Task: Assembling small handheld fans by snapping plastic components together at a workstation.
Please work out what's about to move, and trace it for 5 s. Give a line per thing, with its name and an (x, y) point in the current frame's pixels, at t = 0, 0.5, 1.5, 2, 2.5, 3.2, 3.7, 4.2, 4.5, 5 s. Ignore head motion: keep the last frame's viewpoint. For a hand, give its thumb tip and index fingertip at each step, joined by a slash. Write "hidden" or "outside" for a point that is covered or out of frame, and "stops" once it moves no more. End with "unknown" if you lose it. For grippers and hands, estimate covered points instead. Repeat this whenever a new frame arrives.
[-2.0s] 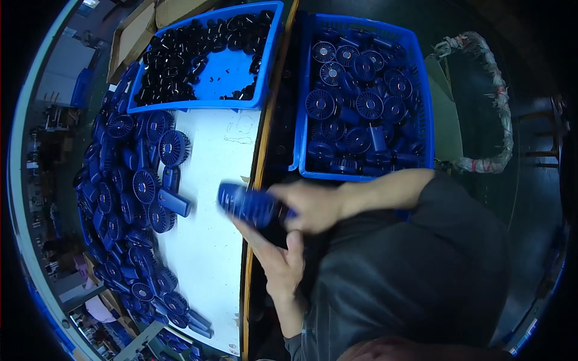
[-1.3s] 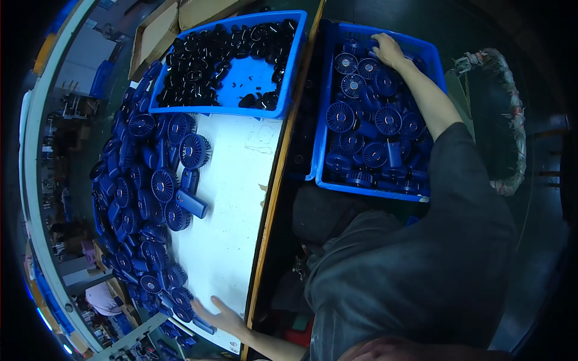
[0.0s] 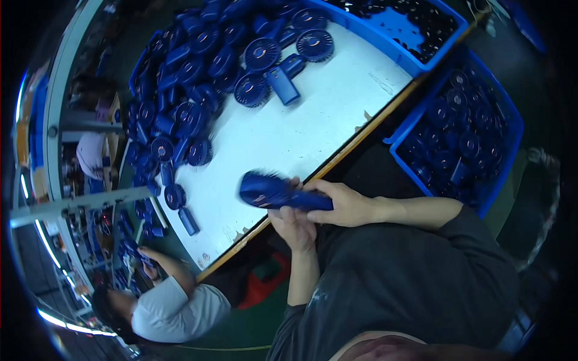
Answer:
blue handheld fan: (282, 194) (301, 164) (327, 163) (309, 169) (331, 151) (490, 75) (488, 70) (488, 70) hidden hidden
blue handheld fan: (180, 206) (180, 206) (180, 206) (180, 206) (180, 206) (167, 208) (310, 180) (299, 150) (284, 159) (283, 156)
small black plastic clip: hidden hidden (331, 166) (307, 169) hidden hidden hidden hidden hidden hidden
left hand: (286, 208)/(270, 183) (322, 193)/(315, 161) (315, 179)/(307, 158) (316, 183)/(343, 167) (344, 166)/(327, 139) (177, 207)/(168, 207) (273, 188)/(278, 158) (294, 168)/(321, 138) (314, 177)/(304, 143) (320, 169)/(314, 157)
right hand: (310, 218)/(301, 192) (344, 104)/(338, 96) (338, 175)/(318, 161) (323, 168)/(307, 157) (344, 185)/(334, 154) (486, 87)/(496, 82) (336, 206)/(327, 174) (321, 172)/(331, 150) (381, 11)/(377, 2) (390, 10)/(384, 8)

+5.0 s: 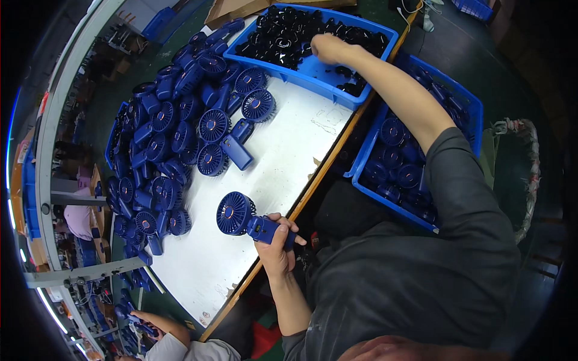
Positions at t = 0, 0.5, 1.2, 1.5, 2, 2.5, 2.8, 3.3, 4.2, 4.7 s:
blue handheld fan: (250, 221) (248, 222) (230, 241) (217, 239) (240, 232) (239, 235) (285, 210) (463, 110) (466, 110) hidden
blue handheld fan: hidden hidden (164, 197) (164, 197) (164, 197) (164, 197) (164, 197) (163, 197) (277, 216) (269, 210)
small black plastic clip: hidden hidden (276, 208) (276, 221) (266, 221) hidden hidden hidden hidden hidden
left hand: (285, 225)/(278, 215) (284, 223)/(277, 215) (278, 217)/(265, 213) (272, 218)/(266, 214) (295, 229)/(296, 217) (265, 224)/(281, 204) (258, 210)/(204, 201) (168, 212)/(155, 200) (247, 226)/(247, 202) (294, 235)/(296, 193)
right hand: (324, 53)/(319, 52) (342, 68)/(338, 66) (286, 207)/(272, 200) (290, 220)/(273, 213) (277, 221)/(266, 213) (291, 241)/(266, 219) (329, 227)/(314, 207) (456, 125)/(466, 118) (300, 245)/(293, 218) (348, 66)/(345, 61)

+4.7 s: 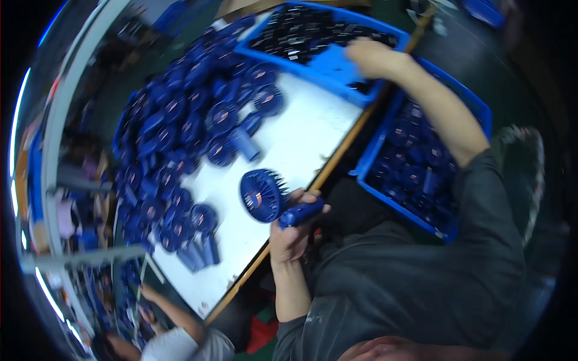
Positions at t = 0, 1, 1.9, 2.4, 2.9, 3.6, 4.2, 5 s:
blue handheld fan: (275, 202) (242, 229) (250, 236) (242, 240) (281, 199) (390, 145) (468, 126) (480, 126)
blue handheld fan: (206, 229) (206, 229) (206, 229) (206, 229) (206, 229) (206, 229) (203, 228) (268, 236)
small black plastic clip: hidden (292, 214) (265, 224) hidden hidden hidden hidden hidden
left hand: (298, 228)/(302, 187) (295, 217)/(291, 208) (262, 227)/(292, 211) (266, 219)/(284, 202) (313, 221)/(312, 201) (218, 242)/(198, 237) (212, 242)/(193, 235) (262, 253)/(261, 224)
right hand: (359, 67)/(356, 62) (298, 212)/(296, 207) (277, 224)/(263, 219) (288, 238)/(263, 217) (311, 194)/(297, 183) (395, 142)/(389, 139) (454, 136)/(456, 135) (376, 170)/(372, 161)

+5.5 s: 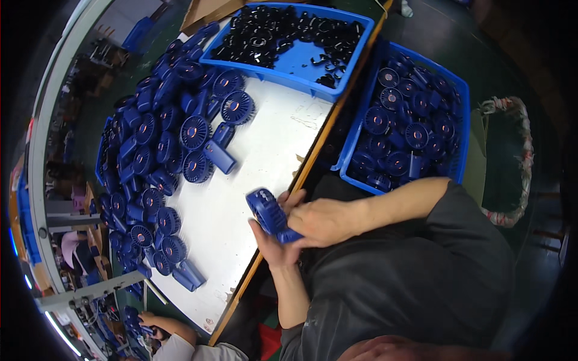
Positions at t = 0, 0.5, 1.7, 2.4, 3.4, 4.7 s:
blue handheld fan: (273, 218) (244, 227) (252, 229) (336, 174) hidden hidden
blue handheld fan: (182, 258) (182, 258) (182, 258) (182, 258) (221, 259) (237, 228)
left hand: (251, 221)/(286, 196) (279, 245)/(269, 229) (250, 229)/(267, 208) (252, 235)/(234, 226) (221, 264)/(208, 248) (260, 226)/(250, 212)
right hand: (297, 246)/(296, 225) (318, 52)/(306, 48) (277, 243)/(248, 228) (339, 207)/(313, 189) (346, 177)/(340, 164) (275, 231)/(259, 224)

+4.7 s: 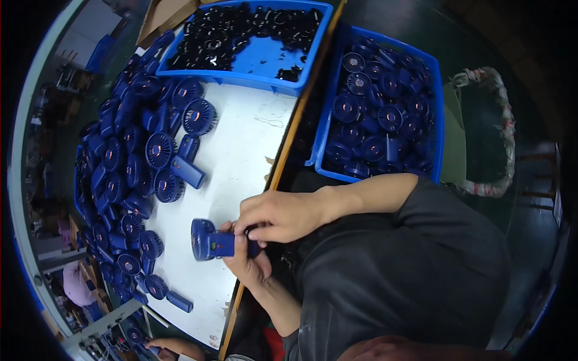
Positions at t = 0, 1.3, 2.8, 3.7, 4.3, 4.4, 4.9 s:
blue handheld fan: (217, 242) (355, 78) (366, 64) stops
blue handheld fan: hidden (168, 321) (239, 251) (221, 256) (229, 240) (231, 239) (218, 235)
left hand: (240, 236)/(229, 221) (232, 245)/(198, 236) (224, 275)/(222, 251) (266, 254)/(253, 245) (261, 240)/(251, 231) (263, 239)/(253, 231) (253, 221)/(241, 206)
right hand: (256, 239)/(238, 234) (366, 101)/(366, 86) (271, 269)/(258, 250) (285, 44)/(280, 41) (263, 52)/(269, 47) (264, 49)/(268, 42) (257, 202)/(241, 199)

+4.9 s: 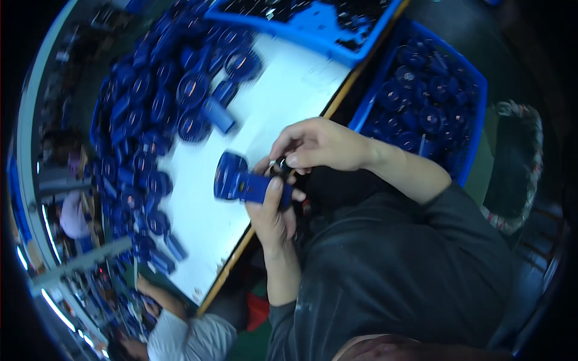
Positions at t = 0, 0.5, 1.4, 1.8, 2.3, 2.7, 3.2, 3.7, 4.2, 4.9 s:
blue handheld fan: (247, 183) (227, 212) (331, 155) (469, 104) (456, 94) (465, 93) stops
blue handheld fan: (164, 232) (164, 232) (164, 232) (164, 229) (161, 229) (158, 251) (274, 199) (257, 194) (253, 187) (260, 181)
small black plastic clip: (281, 166) (271, 184) hidden hidden hidden hidden hidden hidden hidden hidden
left hand: (278, 180)/(269, 163) (286, 198)/(287, 180) (283, 198)/(248, 169) (175, 237)/(158, 241) (172, 237)/(156, 240) (181, 248)/(174, 247) (241, 206)/(256, 182) (289, 220)/(283, 200) (284, 191)/(274, 174) (282, 181)/(273, 164)
right hand: (290, 160)/(274, 154) (288, 185)/(268, 177) (334, 190)/(323, 169) (456, 108)/(462, 114) (451, 106)/(459, 102) (407, 117)/(405, 110) (303, 228)/(304, 210) (342, 24)/(342, 19) (324, 25)/(311, 18) (298, 110)/(277, 90)

